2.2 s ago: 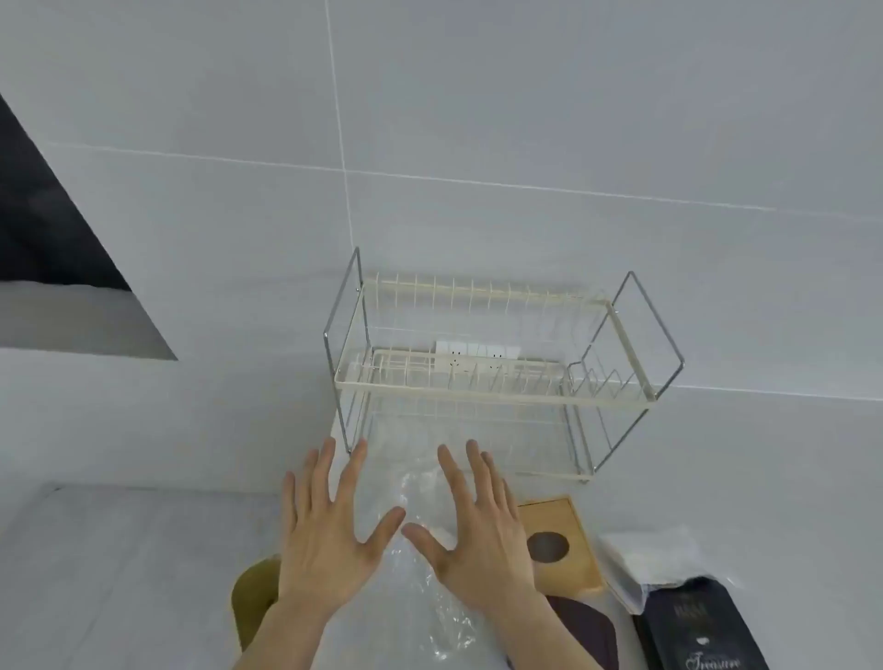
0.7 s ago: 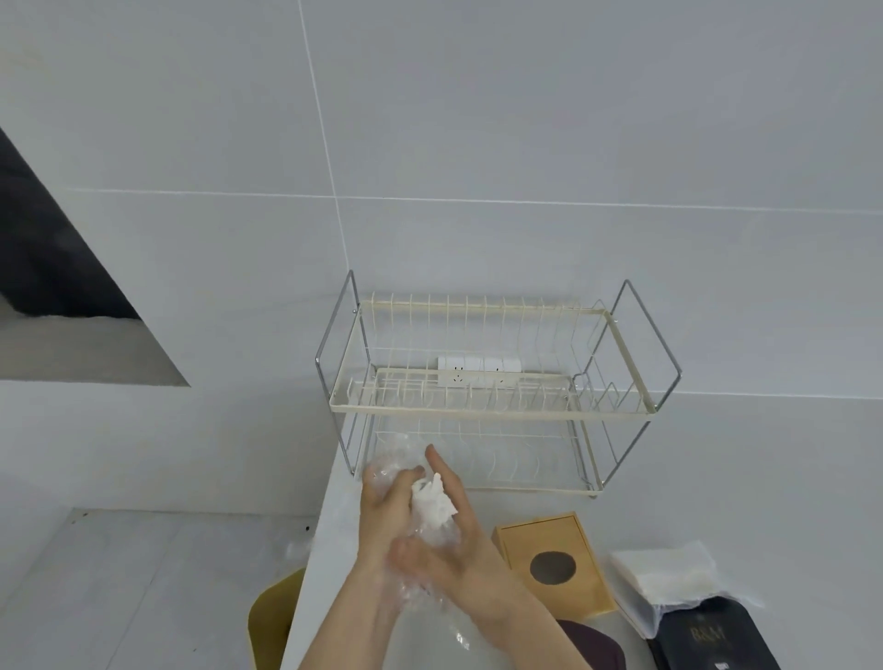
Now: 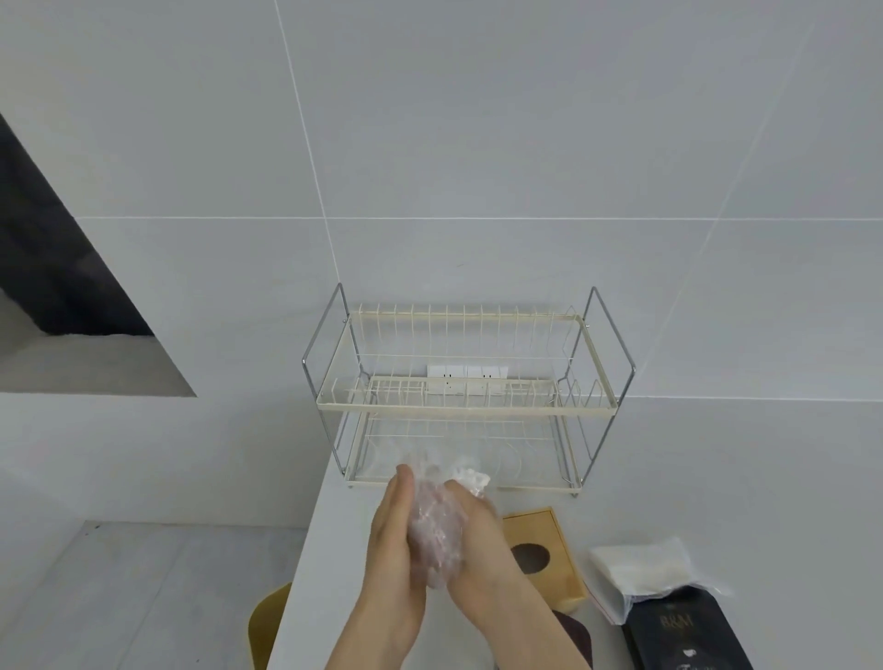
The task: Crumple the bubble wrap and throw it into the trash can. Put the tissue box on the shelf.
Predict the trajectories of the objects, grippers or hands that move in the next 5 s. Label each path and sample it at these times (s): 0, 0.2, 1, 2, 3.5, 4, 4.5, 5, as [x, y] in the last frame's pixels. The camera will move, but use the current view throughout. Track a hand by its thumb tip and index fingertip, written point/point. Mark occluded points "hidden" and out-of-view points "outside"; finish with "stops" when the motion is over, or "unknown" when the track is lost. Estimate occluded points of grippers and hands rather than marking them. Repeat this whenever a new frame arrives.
clear bubble wrap: [436, 522] [428, 520] [427, 551] [304, 524] [306, 640] [306, 640] hidden hidden
left hand: [414, 471]/[441, 464] [425, 472]/[417, 467] [408, 484]/[445, 488] [314, 511]/[275, 473] [263, 642]/[257, 621] [229, 574]/[223, 543] [310, 517]/[301, 480] [476, 543]/[449, 509]
right hand: [421, 489]/[416, 495] [412, 491]/[435, 488] [386, 514]/[398, 500] [292, 469]/[278, 493] [299, 629]/[302, 608] [251, 581]/[262, 549] [323, 515]/[330, 476] [545, 543]/[563, 510]

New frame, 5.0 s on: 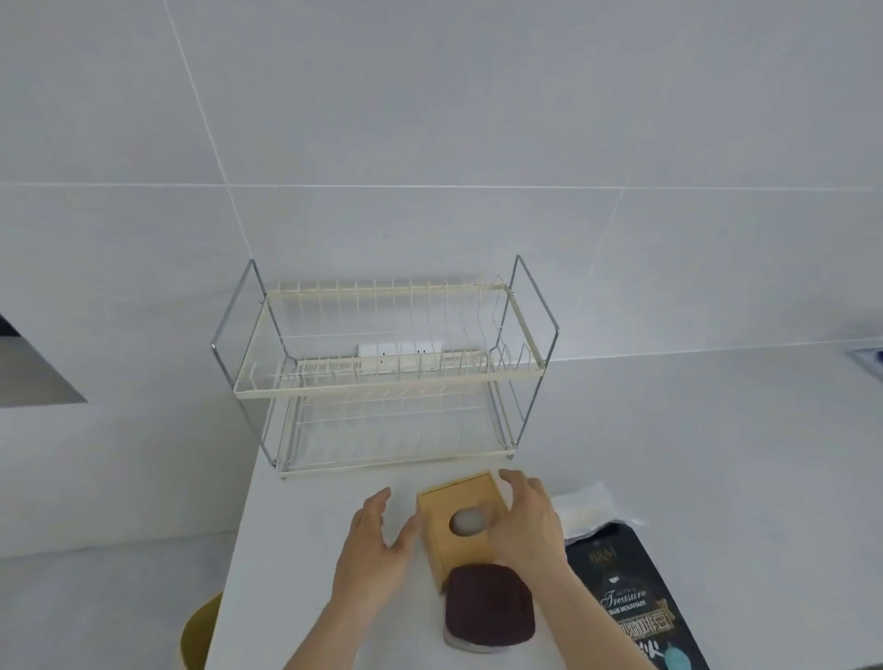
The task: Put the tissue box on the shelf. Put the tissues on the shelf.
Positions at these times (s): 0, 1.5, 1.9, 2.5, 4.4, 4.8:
wooden tissue box: [462, 526] [337, 405] [331, 392] [321, 374] stops
white tissues in clear plastic pack: [585, 510] [585, 510] [585, 510] [585, 510] [421, 400] [426, 377]
left hand: [419, 514]/[389, 485] [328, 410]/[308, 383] unknown
right hand: [485, 504]/[500, 471] [332, 412]/[340, 380] unknown

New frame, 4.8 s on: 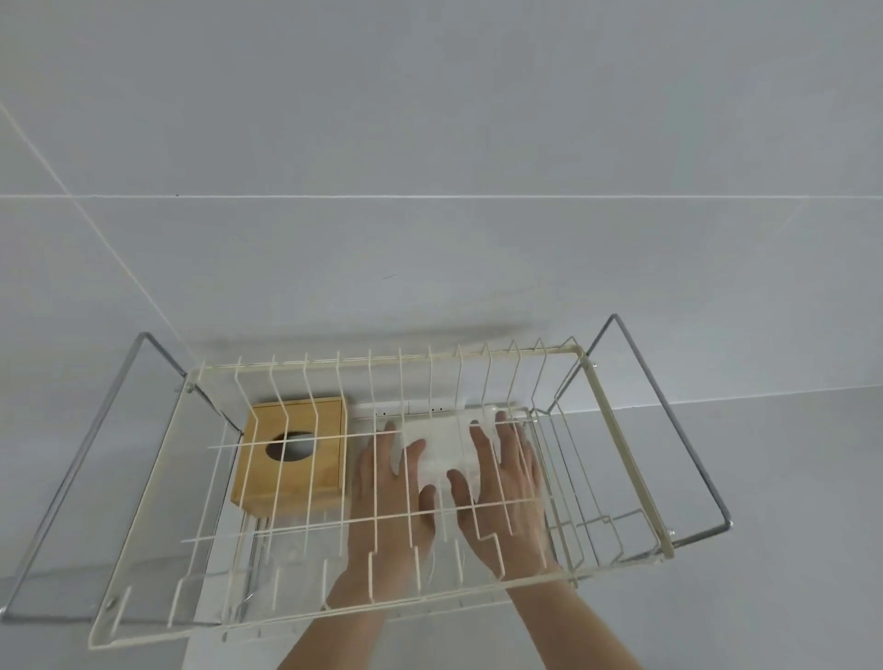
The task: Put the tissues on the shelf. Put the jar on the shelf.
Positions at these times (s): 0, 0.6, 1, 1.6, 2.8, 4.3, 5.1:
dark brown Hershey's cocoa jar: hidden hidden hidden outside outside [284, 417] [259, 414]
left hand: [435, 479]/[420, 441] [426, 486]/[420, 444] [425, 528]/[418, 472] outside unknown
right hand: [456, 470]/[477, 428] [451, 481]/[453, 433] [478, 532]/[486, 480] outside outside [261, 393]/[310, 409] [259, 395]/[304, 405]

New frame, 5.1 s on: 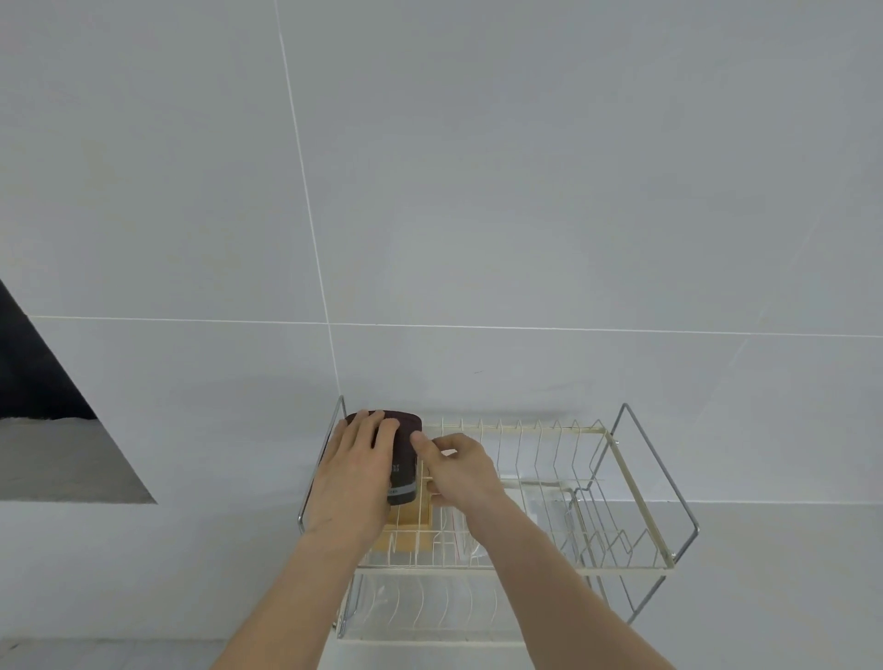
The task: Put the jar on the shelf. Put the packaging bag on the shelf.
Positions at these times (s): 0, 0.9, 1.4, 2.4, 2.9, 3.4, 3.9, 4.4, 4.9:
black coffee bag: outside outside outside outside [729, 418] [533, 387] [522, 418] stops
left hand: [383, 488]/[394, 423] outside outside [833, 659]/[806, 613] [672, 400]/[641, 365] [509, 391]/[481, 360] [494, 431]/[472, 415] [504, 466]/[476, 435] [501, 464]/[472, 437]
right hand: [413, 430]/[427, 445] [847, 668]/outside outside outside [695, 393]/[714, 383] [519, 384]/[547, 364] [517, 429]/[542, 416] [513, 470]/[540, 450] [519, 471]/[546, 451]

